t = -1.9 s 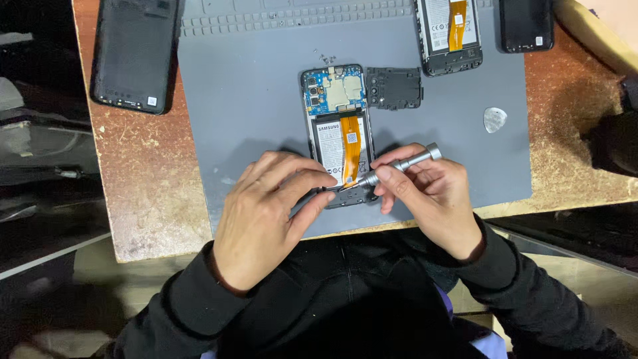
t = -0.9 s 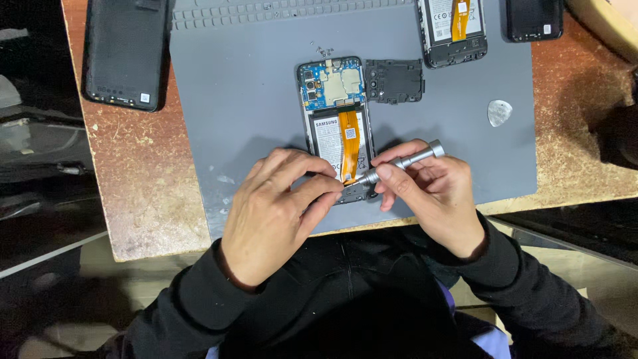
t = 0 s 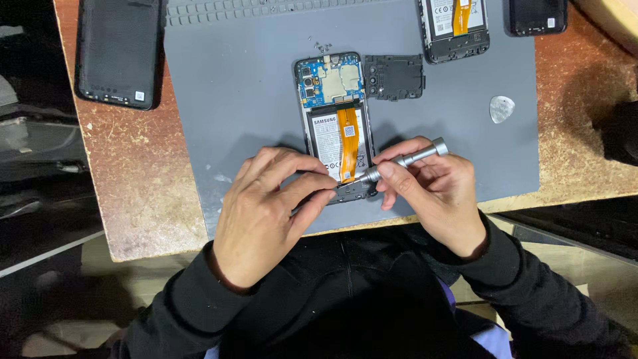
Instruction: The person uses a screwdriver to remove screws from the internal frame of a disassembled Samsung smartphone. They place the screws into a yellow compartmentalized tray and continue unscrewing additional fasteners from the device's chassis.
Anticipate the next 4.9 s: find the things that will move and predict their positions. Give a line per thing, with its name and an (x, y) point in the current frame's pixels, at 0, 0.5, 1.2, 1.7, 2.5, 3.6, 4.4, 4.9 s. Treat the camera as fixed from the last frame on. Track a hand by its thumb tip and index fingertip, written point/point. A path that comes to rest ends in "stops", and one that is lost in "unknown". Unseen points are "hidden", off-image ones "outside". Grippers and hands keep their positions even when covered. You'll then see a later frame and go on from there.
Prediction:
silver precision screwdriver: (398, 164) (398, 163) (396, 161) (398, 161) (395, 166) (380, 183) (359, 183) (358, 186)
left hand: (331, 190)/(331, 183) (332, 188)/(332, 185) (335, 188)/(333, 185) (336, 179)/(333, 181) (321, 181)/(320, 180) (321, 181)/(319, 180) (303, 173)/(308, 166) (335, 196)/(336, 181)
right hand: (383, 169)/(378, 166) (382, 169)/(379, 166) (380, 165)/(376, 163) (381, 165)/(380, 161) (370, 174)/(376, 167) (337, 185)/(369, 179) (321, 196)/(345, 178) (329, 217)/(349, 173)

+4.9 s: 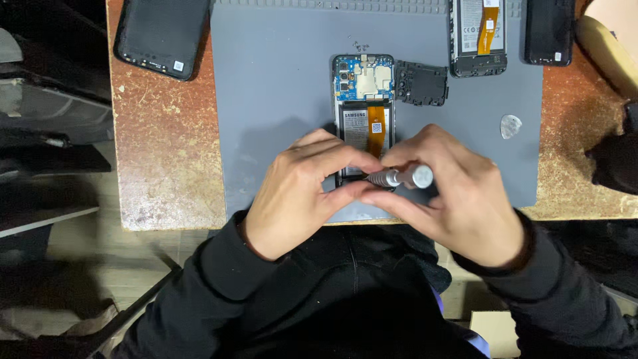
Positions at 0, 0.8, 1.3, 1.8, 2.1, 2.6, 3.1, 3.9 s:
left hand: (377, 185)/(377, 171) (376, 182)/(382, 161) (379, 196)/(383, 160) (373, 186)/(379, 163) (376, 186)/(381, 161) (380, 189)/(386, 163) (377, 185)/(378, 160) (380, 186)/(385, 152)
right hand: (366, 205)/(392, 164) (363, 197)/(379, 163) (369, 194)/(387, 166) (363, 196)/(379, 168) (364, 199)/(383, 172) (377, 195)/(384, 176) (364, 205)/(379, 162) (364, 191)/(382, 167)

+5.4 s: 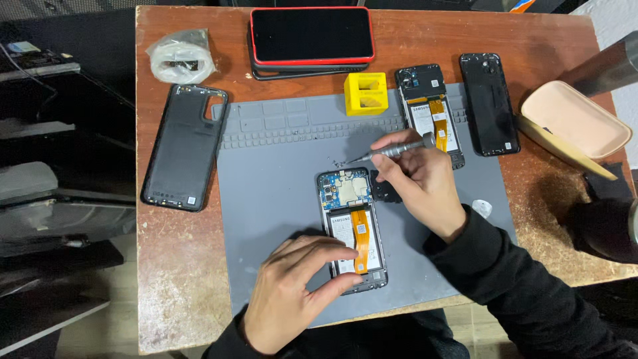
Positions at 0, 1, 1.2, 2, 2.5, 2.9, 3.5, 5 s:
silver precision screwdriver: (391, 151) (428, 223) (421, 250) (412, 257) (410, 256) (411, 255) (411, 255) (392, 293)
left hand: (361, 276)/(354, 257) (348, 264)/(349, 256) (354, 269)/(354, 258) (358, 274)/(357, 264) (358, 275)/(357, 263) (358, 274)/(357, 265) (358, 275)/(357, 265) (384, 299)/(376, 277)
right hand: (376, 158)/(381, 186) (408, 230)/(404, 222) (405, 256)/(401, 249) (396, 263)/(395, 258) (395, 263)/(394, 257) (396, 263)/(394, 257) (394, 262)/(394, 257) (369, 306)/(388, 285)

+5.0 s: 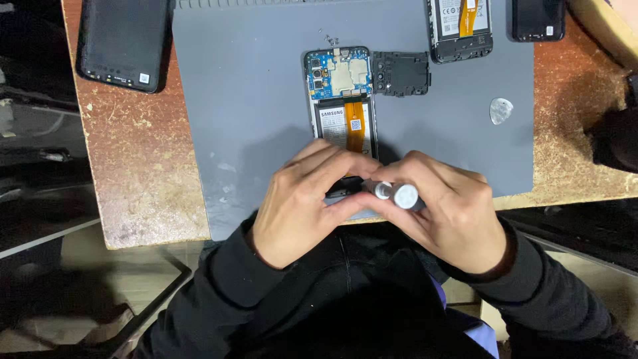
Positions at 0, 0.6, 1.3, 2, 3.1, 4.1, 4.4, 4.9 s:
silver precision screwdriver: (389, 190) (402, 195) (398, 182) (396, 177) (392, 186) (380, 15) (382, 14) (419, 113)
left hand: (379, 195)/(372, 172) (379, 201)/(379, 152) (363, 188)/(378, 148) (366, 188)/(381, 153) (364, 187)/(378, 159) (356, 157)/(356, 135) (356, 157)/(356, 135) (321, 140)/(325, 129)
right hand: (361, 204)/(385, 182) (367, 203)/(377, 183) (367, 198)/(377, 172) (367, 196)/(376, 169) (364, 205)/(372, 178) (357, 27)/(364, 15) (360, 25)/(366, 21) (402, 124)/(395, 108)

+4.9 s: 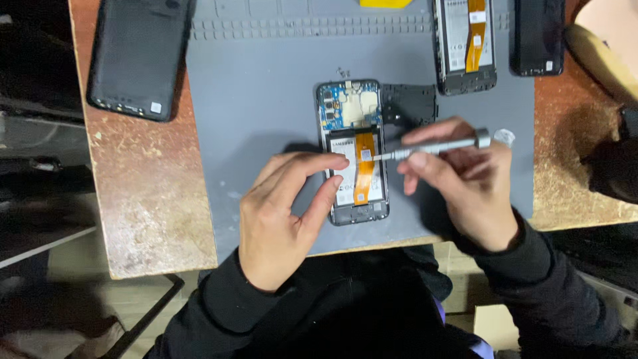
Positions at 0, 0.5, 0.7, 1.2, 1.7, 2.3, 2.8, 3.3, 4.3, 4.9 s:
silver precision screwdriver: (429, 149) (418, 206) (418, 206) (414, 204) (414, 203) (415, 206) (408, 240) (404, 230) (398, 231) (397, 228)
left hand: (336, 176)/(340, 165) (340, 203)/(345, 192) (342, 205)/(347, 194) (344, 207)/(349, 195) (345, 208)/(350, 196) (346, 210)/(350, 198) (357, 226)/(366, 210) (368, 230)/(372, 214) (368, 232)/(370, 211) (375, 239)/(381, 201)
right hand: (413, 159)/(405, 142) (406, 213)/(399, 201) (407, 214)/(400, 202) (405, 212)/(396, 203) (403, 212)/(397, 202) (403, 213)/(399, 204) (369, 232)/(392, 227) (354, 231)/(403, 234) (360, 253)/(373, 211) (357, 244)/(374, 216)

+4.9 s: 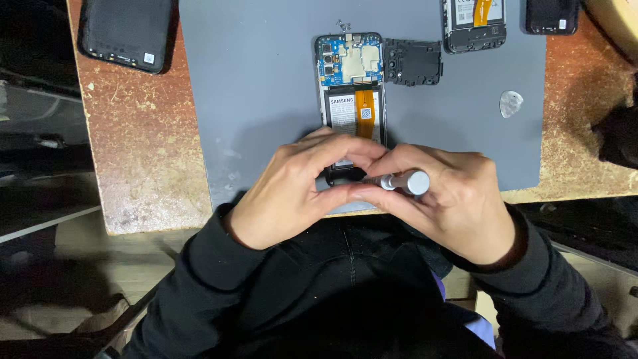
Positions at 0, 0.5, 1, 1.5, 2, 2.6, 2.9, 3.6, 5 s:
silver precision screwdriver: (397, 182) (399, 180) (399, 179) (395, 179) (401, 182) (401, 179) (402, 178) (399, 183) (407, 4)
left hand: (373, 192)/(381, 154) (365, 183)/(372, 166) (380, 207)/(378, 161) (369, 187)/(376, 158) (374, 195)/(381, 153) (365, 187)/(383, 147) (365, 185)/(377, 151) (376, 203)/(374, 154) (366, 156)/(362, 134)
right hand: (355, 199)/(374, 170) (358, 204)/(370, 160) (361, 195)/(380, 172) (355, 198)/(370, 180) (363, 193)/(375, 178) (363, 200)/(371, 175) (360, 197)/(373, 180) (365, 202)/(369, 177) (386, 18)/(383, 14)

